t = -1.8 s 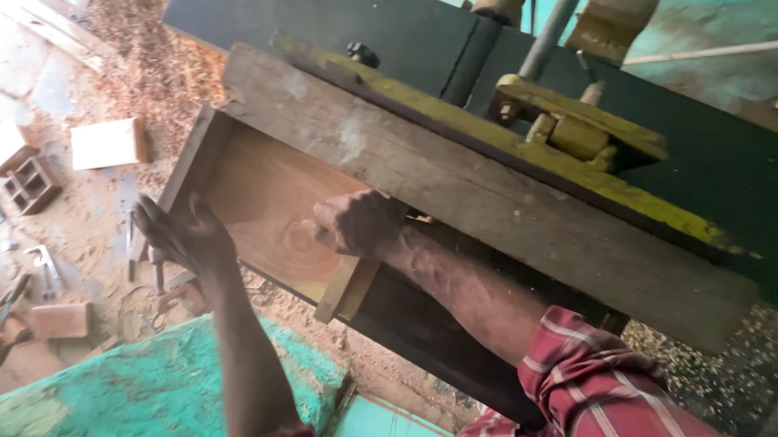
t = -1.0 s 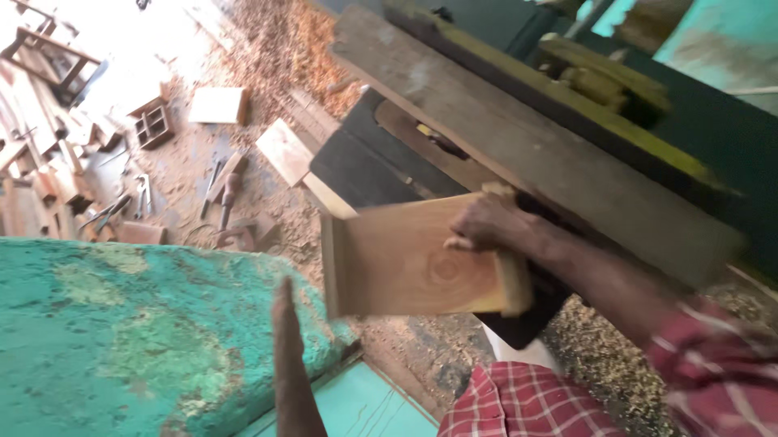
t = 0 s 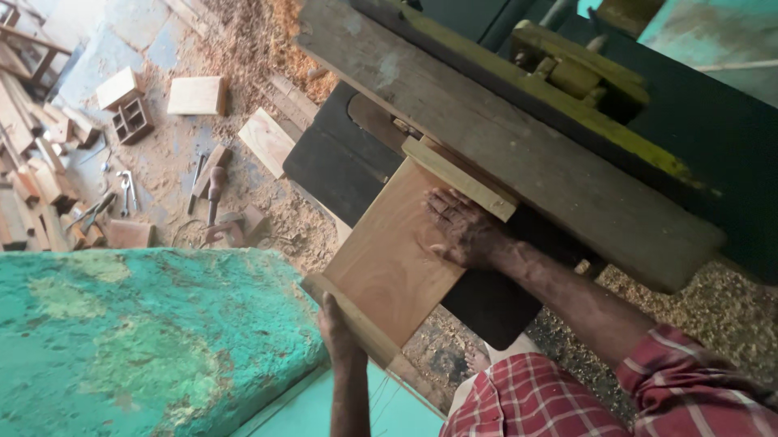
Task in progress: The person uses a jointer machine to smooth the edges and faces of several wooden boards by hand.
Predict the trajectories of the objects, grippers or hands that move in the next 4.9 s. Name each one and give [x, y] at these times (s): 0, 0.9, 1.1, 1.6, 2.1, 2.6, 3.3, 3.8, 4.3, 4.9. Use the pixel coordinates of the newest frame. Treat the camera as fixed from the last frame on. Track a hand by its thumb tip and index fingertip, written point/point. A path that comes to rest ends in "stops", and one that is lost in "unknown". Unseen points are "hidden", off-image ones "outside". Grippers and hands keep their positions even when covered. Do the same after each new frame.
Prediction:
reddish-brown wooden board with end cleats: [401, 252] [377, 233] [371, 229] [356, 218] [346, 206] [339, 198] [331, 190] [328, 190] stops
left hand: [327, 300]/[335, 285] [301, 279]/[313, 270] [297, 274]/[307, 267] [284, 262]/[297, 256] [274, 248]/[287, 239] [266, 238]/[280, 227] [260, 230]/[273, 222] [256, 226]/[273, 218] [254, 222]/[263, 217] [262, 226]/[279, 221]
right hand: [434, 248]/[429, 203] [407, 230]/[404, 185] [401, 226]/[398, 180] [388, 215]/[384, 169] [377, 204]/[371, 160] [368, 195]/[363, 152] [361, 188]/[356, 145] [355, 183]/[351, 141] [352, 181]/[348, 139] [352, 176]/[349, 136]

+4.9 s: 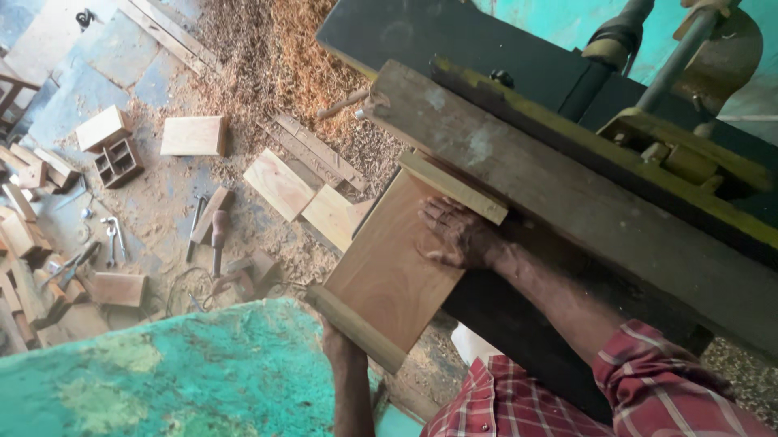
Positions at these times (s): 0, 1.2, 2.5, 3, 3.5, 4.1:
reddish-brown wooden board with end cleats: [399, 261] [328, 232] hidden hidden [208, 115] [208, 115]
pale yellow wooden board with end cleats: [278, 185] [278, 185] [278, 185] [289, 174] [279, 201] [280, 208]
left hand: [327, 311]/[337, 299] [245, 262]/[265, 258] [252, 163]/[257, 166] [299, 199]/[302, 205] [272, 224]/[278, 230] [271, 276]/[262, 268]
right hand: [431, 256]/[425, 213] [312, 200]/[311, 206] unknown

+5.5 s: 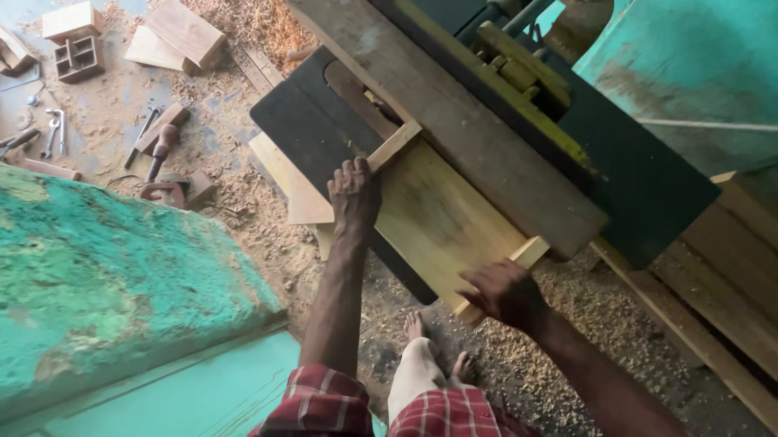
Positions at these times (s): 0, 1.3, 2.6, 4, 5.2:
pale yellow wooden board with end cleats: [445, 221] [400, 182] [372, 141] [326, 88] [288, 53]
left hand: [377, 174]/[363, 166] [344, 142]/[334, 130] [321, 105]/[310, 95] [279, 56]/[261, 40] [237, 213]/[224, 216]
right hand: [461, 296]/[465, 274] [425, 217]/[430, 216] [390, 172]/[398, 173] [338, 114]/[350, 123] [306, 87]/[322, 96]

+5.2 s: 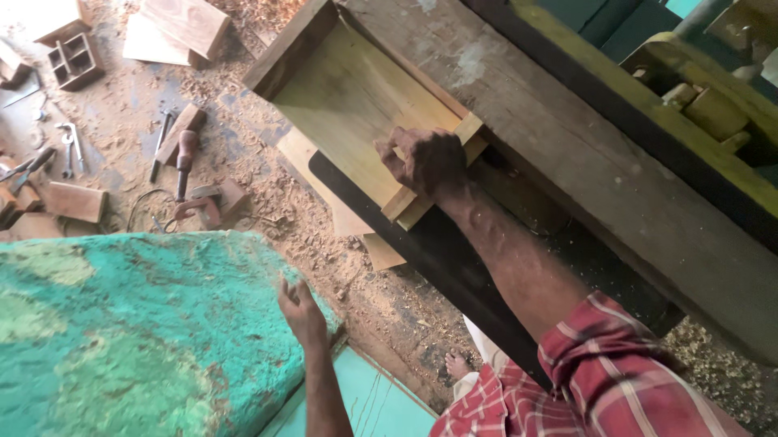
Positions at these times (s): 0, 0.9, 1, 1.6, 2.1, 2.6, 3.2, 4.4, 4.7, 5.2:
pale yellow wooden board with end cleats: [359, 112] [495, 291] [493, 287] [458, 265] [447, 261] [431, 245] [413, 229] [387, 207] [384, 206] [382, 201]
left hand: [299, 281]/[282, 279] [429, 368]/[407, 347] [433, 374]/[419, 342] [390, 351]/[386, 325] [382, 347]/[384, 316] [369, 331]/[371, 297] [347, 313]/[351, 283] [323, 287]/[325, 257] [317, 283]/[324, 258] [313, 278]/[320, 253]
right hand: [379, 144]/[398, 149] [535, 297]/[541, 247] [535, 291]/[540, 241] [492, 272]/[493, 217] [474, 262]/[475, 205] [455, 246]/[458, 188] [435, 229]/[437, 171] [408, 208]/[411, 148] [405, 205]/[408, 144] [403, 201]/[405, 141]

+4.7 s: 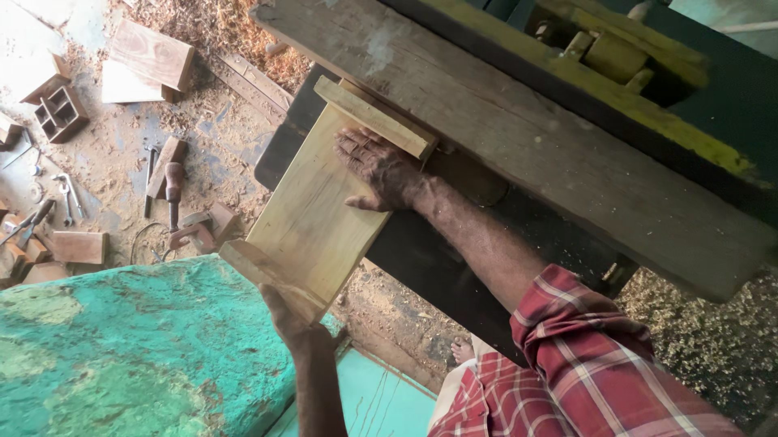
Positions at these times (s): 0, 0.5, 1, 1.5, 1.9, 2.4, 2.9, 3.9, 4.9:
pale yellow wooden board with end cleats: [325, 206] [322, 203] [315, 201] [309, 200] [352, 245] [455, 318] [457, 317] [459, 308] [440, 305]
left hand: [262, 290]/[275, 264] [259, 286]/[272, 260] [254, 283]/[268, 261] [250, 279]/[263, 254] [349, 358]/[354, 328] [394, 303]/[335, 287] [369, 281]/[352, 277] [372, 270]/[352, 267] [347, 267]/[329, 264]
right hand: [348, 203]/[341, 144] [346, 199]/[337, 141] [342, 196]/[334, 139] [336, 192]/[327, 139] [360, 351]/[342, 326] [514, 409]/[508, 389] [405, 231]/[398, 206] [467, 253]/[461, 234] [545, 340]/[544, 326]

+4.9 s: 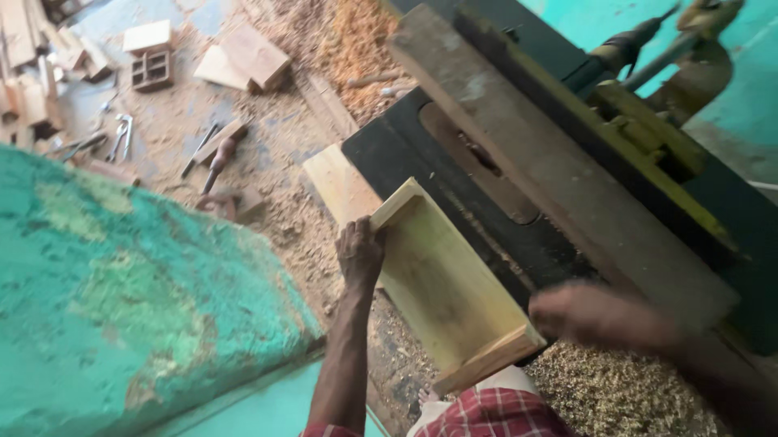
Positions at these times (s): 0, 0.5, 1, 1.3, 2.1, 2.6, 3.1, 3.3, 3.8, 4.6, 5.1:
pale yellow wooden board with end cleats: [447, 289] [550, 287] [552, 267] [539, 251] [516, 233] [496, 199] [477, 184] [475, 177] [462, 161] [439, 142] [436, 116]
left hand: [383, 228]/[369, 220] [493, 220]/[479, 208] [490, 201]/[475, 191] [482, 192]/[465, 179] [465, 172]/[448, 161] [449, 148]/[429, 139] [430, 132]/[413, 128] [425, 126]/[408, 120] [413, 106]/[394, 101] [389, 90]/[367, 81] [378, 144]/[349, 125]
right hand: [538, 321]/[539, 314] [556, 358]/[561, 335] [580, 319]/[602, 323] [569, 305]/[597, 313] [547, 272]/[574, 285] [528, 233]/[553, 247] [510, 217]/[530, 231] [503, 210]/[524, 222] [484, 187]/[502, 197] [455, 159]/[469, 168] [446, 141]/[459, 152]

